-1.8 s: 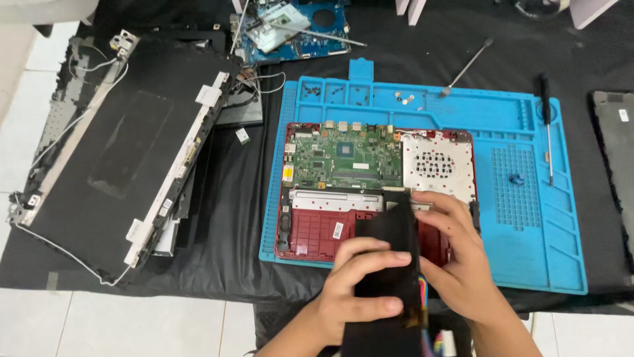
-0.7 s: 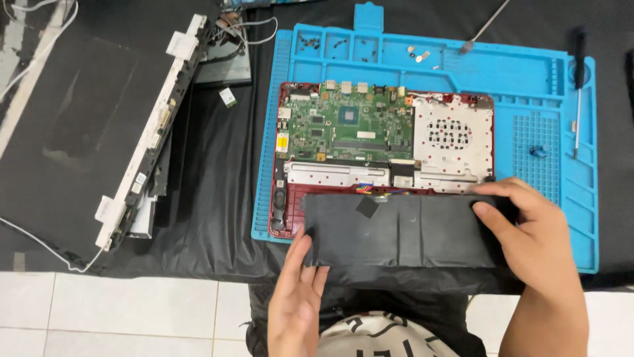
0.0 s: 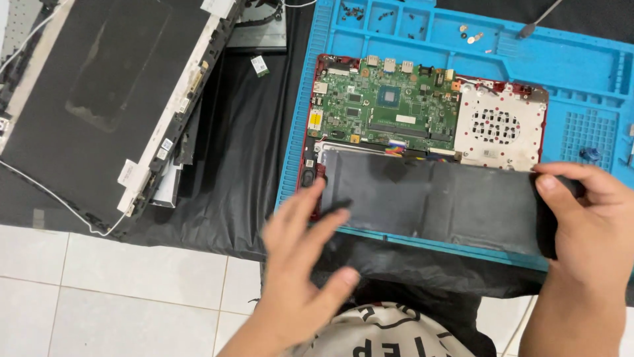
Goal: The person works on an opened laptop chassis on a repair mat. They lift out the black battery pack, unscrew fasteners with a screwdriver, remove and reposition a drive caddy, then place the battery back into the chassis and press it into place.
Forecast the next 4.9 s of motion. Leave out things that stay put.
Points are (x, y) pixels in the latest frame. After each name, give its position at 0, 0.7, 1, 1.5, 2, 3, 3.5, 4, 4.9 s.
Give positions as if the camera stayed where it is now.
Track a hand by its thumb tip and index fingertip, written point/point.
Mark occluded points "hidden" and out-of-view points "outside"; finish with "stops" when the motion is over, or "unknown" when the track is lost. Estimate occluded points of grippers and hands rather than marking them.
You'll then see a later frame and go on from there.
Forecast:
black laptop battery pack: (438, 201) (438, 196) (435, 195) (423, 199) (419, 202) (413, 206) (414, 210) (415, 205) (415, 201)
left hand: (355, 270)/(342, 215) (305, 227)/(301, 199) (307, 227)/(302, 199) (307, 214)/(303, 180) (328, 188)/(332, 151) (336, 191)/(332, 151) (333, 188)/(328, 161) (339, 188)/(333, 151) (312, 201)/(318, 169)
right hand: (541, 182)/(544, 173) (535, 171)/(530, 166) (533, 174)/(532, 169) (509, 196)/(522, 176) (497, 201)/(507, 177) (502, 207)/(501, 174) (509, 217)/(513, 187) (492, 211)/(495, 176) (490, 214)/(494, 178)

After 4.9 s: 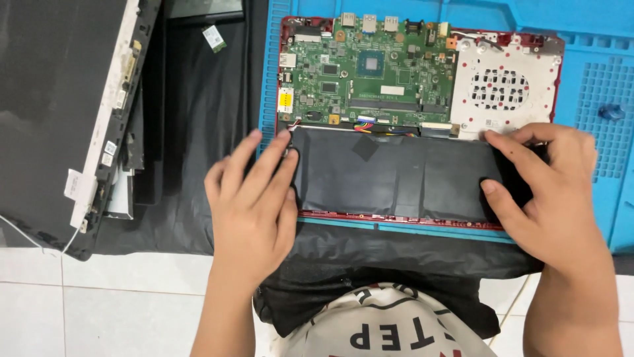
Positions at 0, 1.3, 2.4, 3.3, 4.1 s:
black laptop battery pack: (404, 177) (387, 177) (396, 181) stops
left hand: (288, 189)/(291, 153) (316, 198)/(303, 158) (361, 181)/(343, 129) (364, 176)/(347, 128) (339, 139)/(341, 131)
right hand: (486, 187)/(492, 146) (398, 196)/(390, 159) (381, 166)/(364, 135) (381, 171)/(372, 133) (385, 142)/(383, 123)

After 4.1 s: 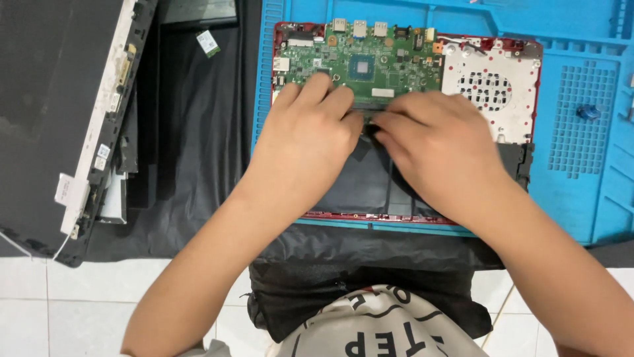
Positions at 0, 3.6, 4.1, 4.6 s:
left hand: (339, 135)/(341, 128) (565, 132)/(565, 130) (568, 155)/(564, 148) (518, 185)/(519, 180)

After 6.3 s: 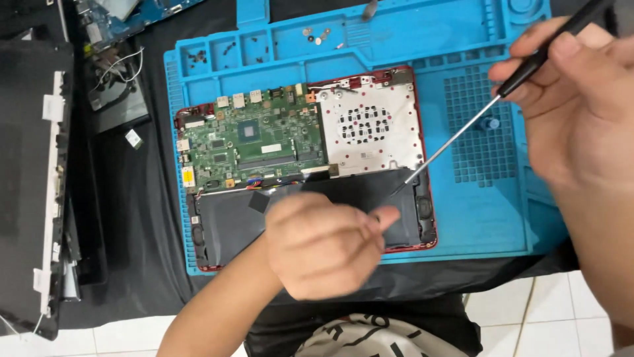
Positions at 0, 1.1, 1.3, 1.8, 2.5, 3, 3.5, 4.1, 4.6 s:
black-handled screwdriver: (501, 94) (456, 127) (454, 129) (456, 128) (457, 121) (556, 78) (504, 132) (490, 139) (438, 161)
tiny black screw: hidden (389, 255) (389, 255) (388, 248) (387, 235) (417, 162) (415, 173) (404, 171) (391, 181)
left hand: (380, 205)/(378, 236) (369, 228)/(382, 270) (366, 223)/(380, 270) (377, 224)/(377, 268) (377, 217)/(372, 242) (378, 193)/(381, 172) (379, 208)/(382, 177) stops
right hand: (566, 51)/(545, 65) (497, 72)/outside (494, 71)/outside (494, 74)/outside (496, 66)/(519, 2) (629, 42)/(604, 56) (579, 98)/(553, 93) (578, 119)/(579, 69) (497, 161)/(538, 72)

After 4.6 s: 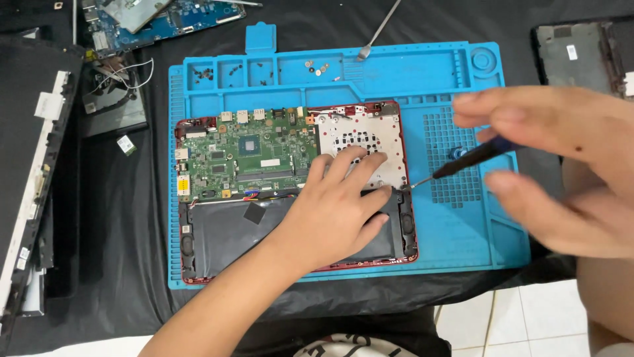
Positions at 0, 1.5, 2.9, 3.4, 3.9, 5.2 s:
black-handled screwdriver: (443, 173) (441, 177) (439, 189) (436, 184) (444, 167) (574, 62)
left hand: (380, 221)/(382, 195) (381, 221)/(389, 186) (380, 217)/(391, 183) (381, 217)/(392, 183) (380, 218)/(392, 183) (445, 149)/(452, 145)
right hand: (487, 175)/(516, 106) (474, 180)/(463, 119) (475, 206)/(434, 152) (460, 192)/(431, 144) (459, 171)/(442, 155) (561, 24)/(549, 47)

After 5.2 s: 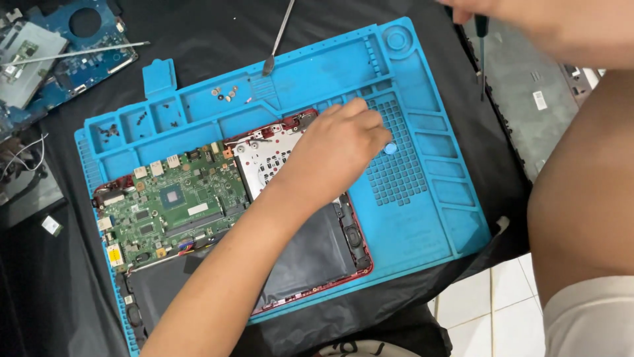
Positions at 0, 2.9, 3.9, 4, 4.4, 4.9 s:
black-handled screwdriver: (481, 36) hidden hidden (118, 276) (76, 286) (28, 325)
tiny black screw: hidden (288, 195) (129, 311) (115, 321) (82, 307) (32, 350)
left hand: (373, 152)/(380, 146) (282, 202)/(291, 195) (164, 348)/(138, 334) (163, 350)/(138, 331) (157, 352)/(138, 329) (156, 351)/(138, 327)

